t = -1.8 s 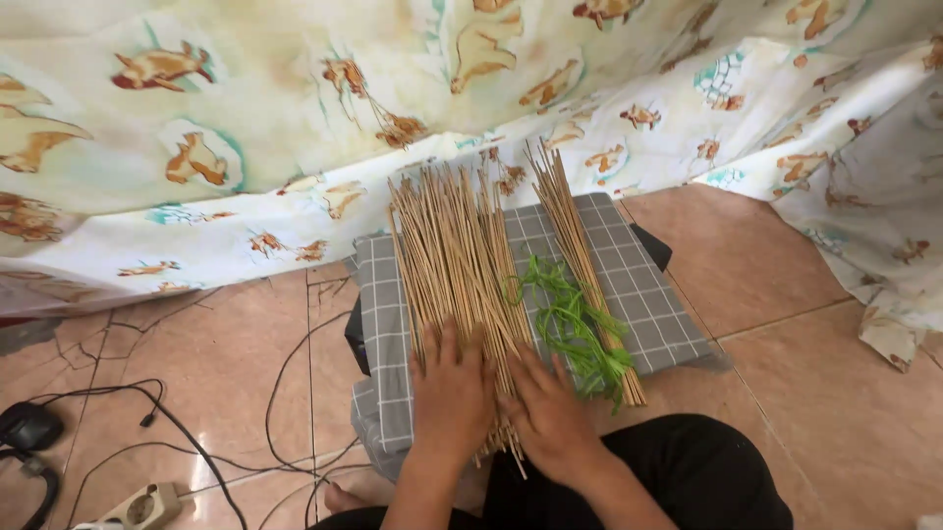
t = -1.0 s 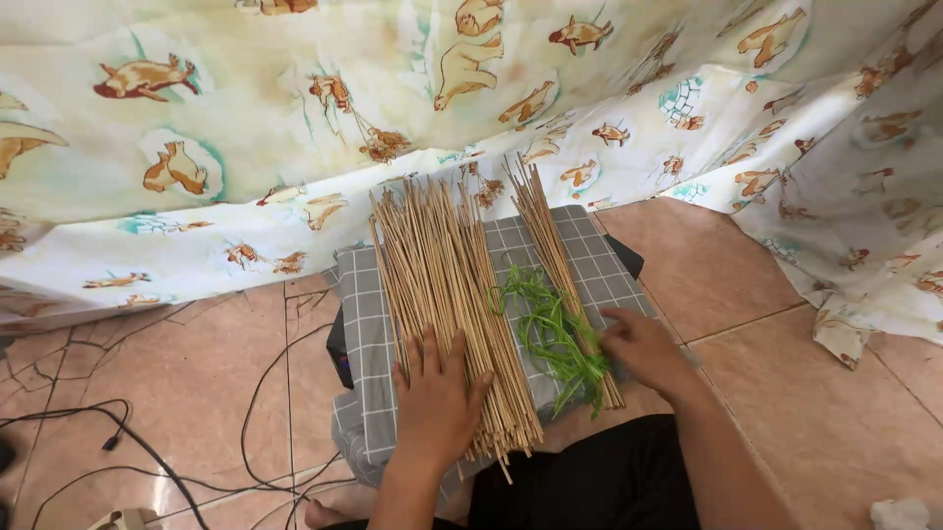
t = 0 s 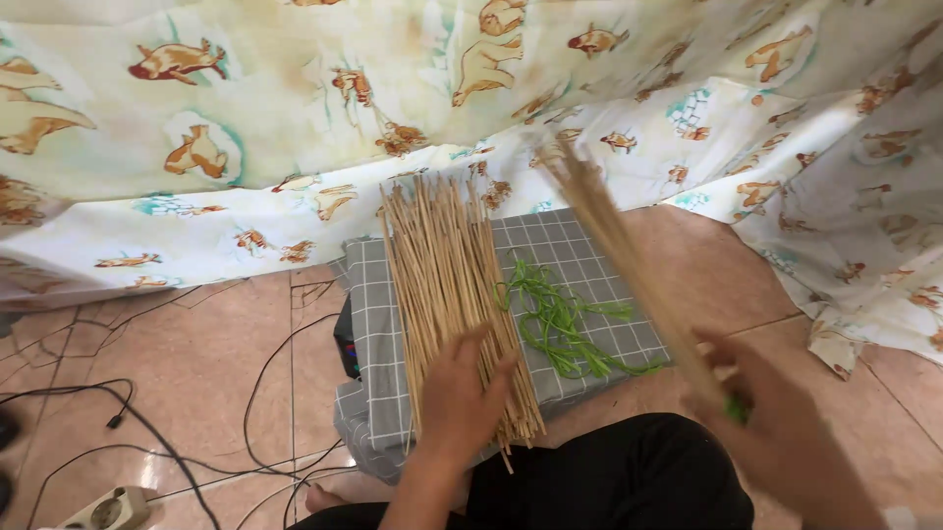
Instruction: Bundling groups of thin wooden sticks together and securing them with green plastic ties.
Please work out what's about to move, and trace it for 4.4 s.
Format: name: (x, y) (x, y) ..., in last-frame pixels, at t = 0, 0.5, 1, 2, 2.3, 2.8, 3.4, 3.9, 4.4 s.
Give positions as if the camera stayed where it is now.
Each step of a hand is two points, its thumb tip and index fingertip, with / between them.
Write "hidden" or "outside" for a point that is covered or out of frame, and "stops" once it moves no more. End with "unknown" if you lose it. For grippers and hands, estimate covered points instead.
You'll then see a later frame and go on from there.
bundle of thin wooden sticks: (637, 272) (344, 300) (299, 285) (312, 294) (345, 294) (359, 306) (324, 299) (310, 315) (325, 318)
green plastic tie: (734, 409) (489, 429) (465, 418) (505, 409) (483, 435) (513, 430) (487, 433) (505, 432) (563, 314)
left hand: (512, 358)/(488, 326) (439, 345)/(440, 336) (420, 339)/(416, 319) (419, 332)/(396, 315) (433, 335)/(416, 321) (438, 337)/(446, 311) (425, 332)/(436, 318) (407, 331)/(410, 319) (410, 331)/(416, 318)
right hand: (690, 407)/(695, 339) (506, 438)/(488, 386) (498, 436)/(492, 424) (543, 421)/(531, 406) (511, 446)/(490, 437) (560, 356)/(516, 370) (505, 405)/(480, 394) (479, 448)/(480, 445) (543, 324)/(577, 272)

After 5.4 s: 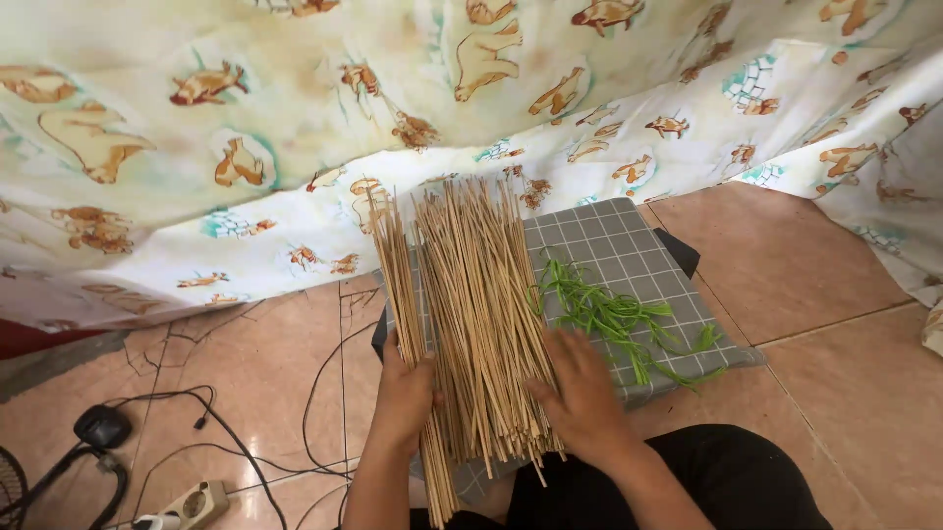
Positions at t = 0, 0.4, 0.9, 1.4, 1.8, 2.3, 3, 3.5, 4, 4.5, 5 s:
bundle of thin wooden sticks: (413, 346) (436, 325) hidden hidden hidden hidden hidden hidden hidden hidden hidden
bundle of thin wooden sticks: hidden hidden hidden hidden hidden hidden hidden hidden (446, 315) (443, 336) (444, 333)
left hand: (426, 358)/(404, 326) (452, 347)/(418, 311) (464, 338)/(425, 316) (467, 335)/(429, 309) (471, 336)/(430, 311) (466, 335)/(415, 302) (466, 347)/(441, 352) (458, 337)/(438, 334) (470, 340)/(453, 326) (460, 328)/(457, 328) (466, 357)/(463, 353)
right hand: (532, 380)/(548, 329) (529, 384)/(542, 340) (533, 369)/(546, 330) (498, 372)/(519, 323) (502, 376)/(517, 329) (512, 378)/(520, 333) (512, 402)/(512, 351) (507, 396)/(514, 349) (498, 412)/(499, 380) (506, 406)/(502, 374) (513, 378)/(530, 341)

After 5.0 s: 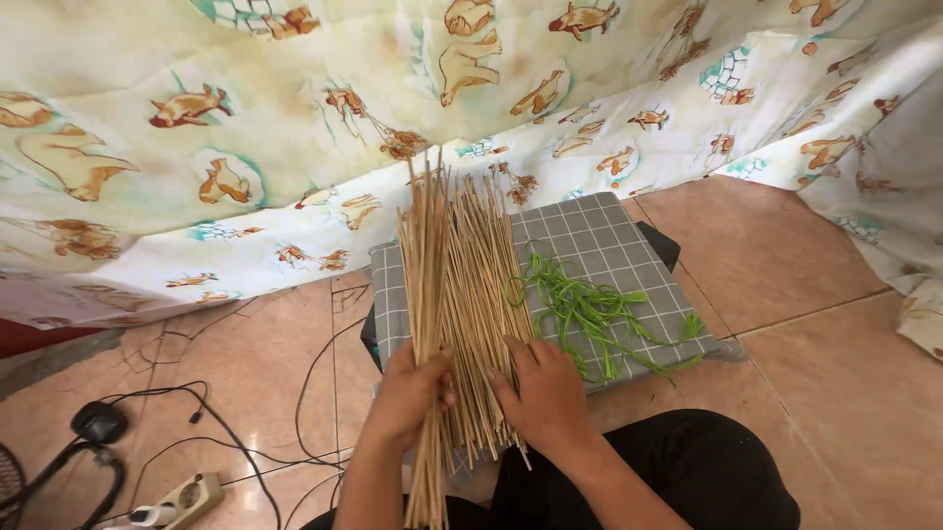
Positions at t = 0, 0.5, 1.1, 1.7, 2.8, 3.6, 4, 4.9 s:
bundle of thin wooden sticks: (427, 331) (431, 327) (416, 320) (388, 305) (280, 243) (278, 266) (311, 284) (311, 240)
left hand: (448, 354)/(446, 350) (455, 359)/(457, 350) (451, 358)/(461, 335) (447, 350)/(445, 319) (395, 322)/(402, 315) (389, 324)/(406, 314) (423, 342)/(441, 315) (396, 317)/(406, 312)
right hand: (494, 373)/(510, 337) (517, 377)/(517, 339) (574, 383)/(569, 349) (490, 438)/(467, 397) (493, 372)/(499, 358) (541, 370)/(538, 335) (482, 424)/(460, 391) (533, 309)/(542, 301)

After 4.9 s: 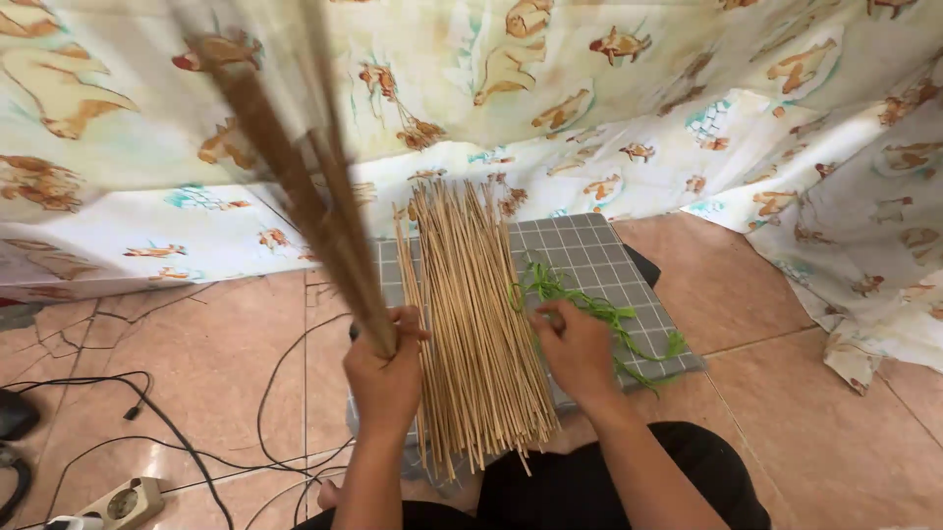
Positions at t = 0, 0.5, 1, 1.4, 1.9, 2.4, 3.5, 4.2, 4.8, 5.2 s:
bundle of thin wooden sticks: (327, 228) (336, 211) (446, 225) (387, 222) (268, 269) (309, 280) (206, 518) outside outside (559, 430)
green plastic tie: (548, 302) (560, 271) (564, 276) (697, 234) (514, 329) (479, 448) (589, 395) (559, 419) (529, 417) (514, 390)
left hand: (410, 317)/(416, 313) (432, 314)/(432, 291) (501, 344)/(507, 344) (459, 328)/(471, 335) (391, 317)/(407, 360) (446, 338)/(454, 355) (487, 477)/(455, 471) outside/(507, 506) outside/(635, 429) (543, 473)/(532, 462)
right hand: (534, 320)/(540, 313) (573, 249)/(571, 234) (593, 283)/(579, 259) (692, 238)/(674, 214) (549, 385)/(528, 367) (500, 452)/(510, 457) (630, 424)/(601, 377) (599, 390)/(588, 378) (580, 482)/(572, 408) (599, 492)/(585, 436)

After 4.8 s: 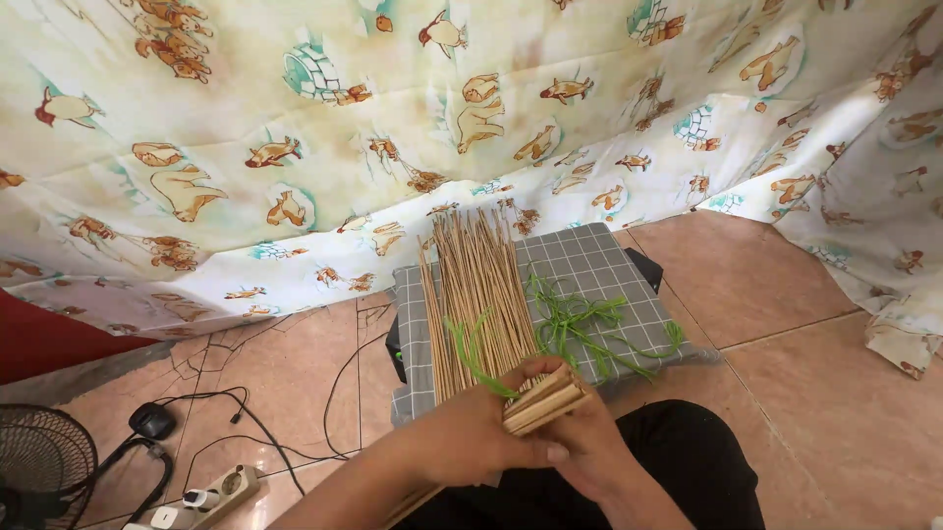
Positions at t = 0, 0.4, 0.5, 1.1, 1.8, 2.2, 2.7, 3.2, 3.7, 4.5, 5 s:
bundle of thin wooden sticks: (435, 478) (514, 384) (491, 360) (286, 445) (297, 441) (307, 444) (304, 448) (290, 447) (283, 462) (307, 472) (499, 470)
green plastic tie: (483, 371) (480, 356) (472, 363) (542, 380) (519, 352) (551, 386) (536, 361) (516, 361) (508, 374) (546, 449) (517, 407)
left hand: (549, 458)/(559, 375) (496, 411)/(499, 410) (476, 383)/(465, 398) (484, 392)/(471, 396) (456, 368)/(450, 369) (498, 396)/(483, 399) (489, 386)/(476, 381) (466, 383)/(459, 385) (461, 381)/(455, 385) (509, 454)/(505, 453) (500, 370)/(532, 403)
right hand: (530, 421)/(529, 369) (544, 428)/(536, 389) (548, 443)/(535, 438) (514, 330)/(502, 327) (528, 458)/(544, 465) (537, 406)/(523, 405) (541, 429)/(524, 439) (520, 453)/(529, 464) (536, 489)/(544, 488) (546, 401)/(546, 404) (539, 430)/(542, 433)

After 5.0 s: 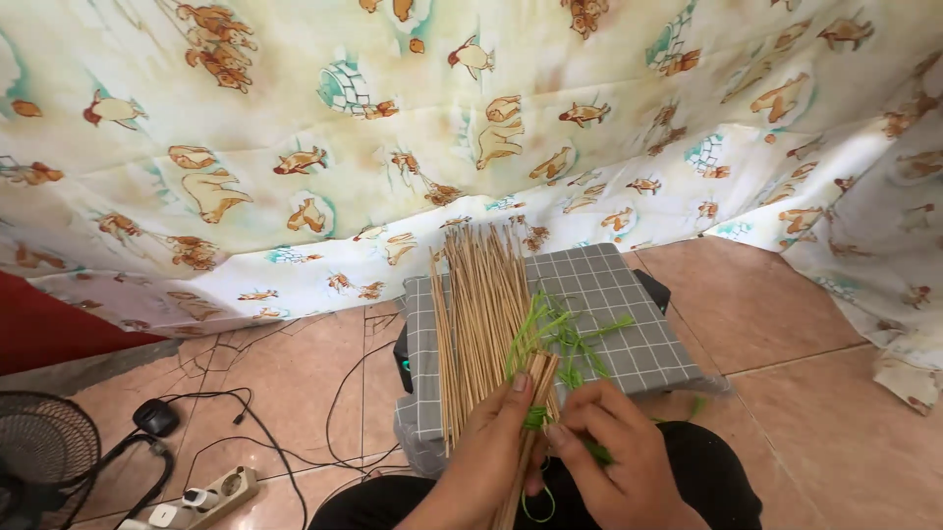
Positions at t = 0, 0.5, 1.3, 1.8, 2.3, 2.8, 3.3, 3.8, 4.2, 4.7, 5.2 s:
bundle of thin wooden sticks: (516, 478) (530, 473) (538, 450) (522, 467) (537, 469) (540, 468) (538, 464) (536, 467) (537, 462) (544, 467) (664, 304)
green plastic tie: (536, 417) (537, 390) (540, 398) (576, 400) (571, 385) (598, 354) (568, 376) (565, 376) (562, 380) (568, 382) hidden
left hand: (520, 379)/(550, 413) (514, 374)/(532, 375) (558, 416)/(566, 413) (547, 378)/(537, 373) (542, 404)/(563, 397) (567, 382)/(569, 370) (554, 375)/(554, 397) (558, 373)/(558, 390) (547, 358)/(549, 363) (534, 348)/(540, 331) (385, 374)/(387, 364)
right hand: (558, 440)/(561, 443) (570, 400)/(558, 397) (541, 412)/(525, 384) (561, 412)/(540, 389) (568, 386)/(559, 369) (579, 361)/(573, 358) (581, 412)/(613, 356) (580, 396)/(578, 381) (596, 393)/(596, 413) (578, 427)/(558, 399) (714, 405)/(736, 401)

